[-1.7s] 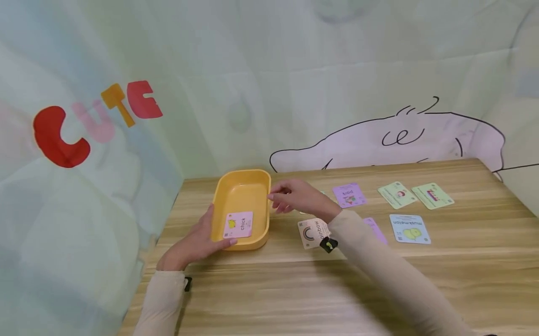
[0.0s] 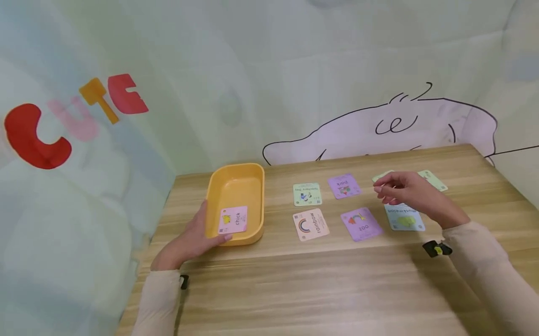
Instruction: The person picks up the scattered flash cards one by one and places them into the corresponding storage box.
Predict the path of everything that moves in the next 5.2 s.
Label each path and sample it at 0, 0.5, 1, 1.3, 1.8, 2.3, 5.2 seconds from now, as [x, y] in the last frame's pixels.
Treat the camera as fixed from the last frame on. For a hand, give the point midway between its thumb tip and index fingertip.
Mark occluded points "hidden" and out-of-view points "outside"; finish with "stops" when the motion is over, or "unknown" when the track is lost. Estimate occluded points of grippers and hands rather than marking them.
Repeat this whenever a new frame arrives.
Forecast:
right hand: [364, 189] [383, 184] [401, 177] [411, 179] [415, 189] [416, 189] [417, 176]

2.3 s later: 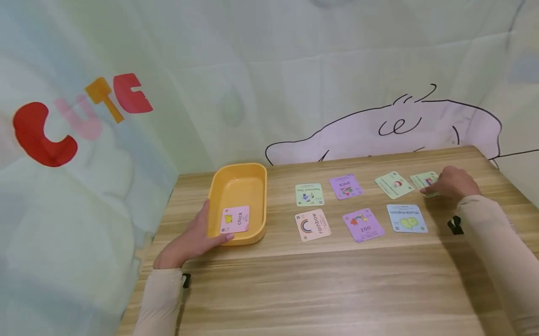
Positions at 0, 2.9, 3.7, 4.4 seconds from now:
green flash card with pink vehicle picture: [427, 183] [428, 177] [418, 174] [397, 173]
right hand: [419, 191] [420, 178] [409, 174] [388, 174]

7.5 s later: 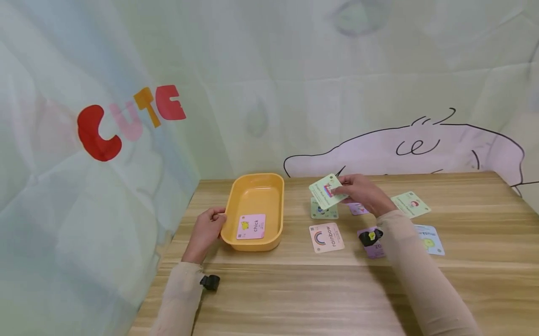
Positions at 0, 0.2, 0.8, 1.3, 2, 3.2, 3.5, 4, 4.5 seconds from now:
green flash card with pink vehicle picture: [328, 191] [323, 191] [305, 195] [294, 196] [274, 203] [259, 210] [259, 212] [257, 215] [257, 216]
right hand: [321, 188] [316, 189] [298, 192] [286, 194] [268, 200] [254, 207] [254, 208] stops

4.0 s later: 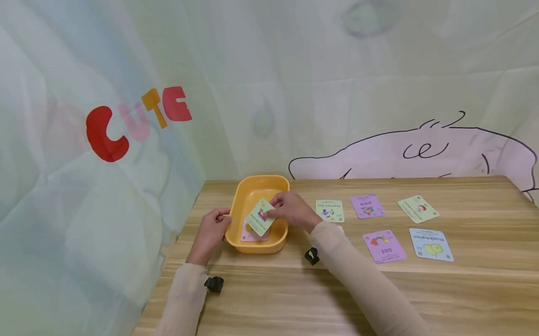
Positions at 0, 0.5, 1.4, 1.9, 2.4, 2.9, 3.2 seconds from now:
green flash card with pink vehicle picture: [262, 217] [262, 218] [256, 234] stops
right hand: [258, 212] [258, 213] [257, 214] [257, 214] [257, 211] [259, 209] [276, 210]

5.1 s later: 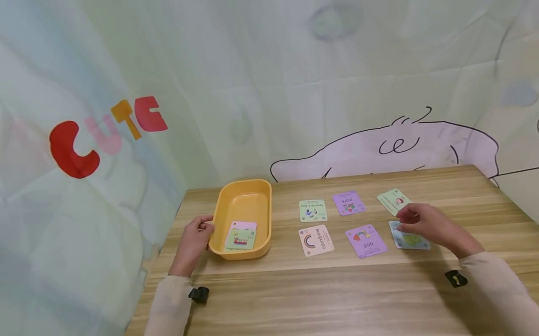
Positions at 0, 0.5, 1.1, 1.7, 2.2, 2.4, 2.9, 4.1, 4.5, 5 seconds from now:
blue muskmelon flash card: [409, 235] [409, 235] [409, 235] [409, 235] [409, 235] [410, 233] [410, 235] [409, 228] [406, 224] [399, 215]
right hand: [384, 223] [392, 226] [393, 227] [394, 229] [396, 230] [398, 231] [399, 229] [397, 218] [395, 213] [389, 204]

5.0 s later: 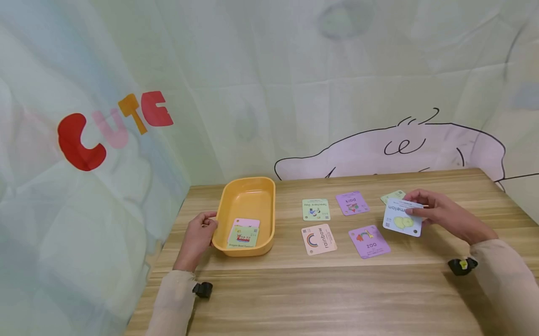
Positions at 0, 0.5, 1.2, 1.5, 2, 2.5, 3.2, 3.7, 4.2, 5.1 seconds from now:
blue muskmelon flash card: [403, 217] [393, 211] [376, 208] [369, 206] [355, 205] [340, 202] [323, 201] [309, 203] [294, 206] [276, 209]
right hand: [393, 205] [382, 200] [365, 197] [359, 196] [345, 195] [330, 192] [313, 191] [299, 193] [285, 195] [266, 199]

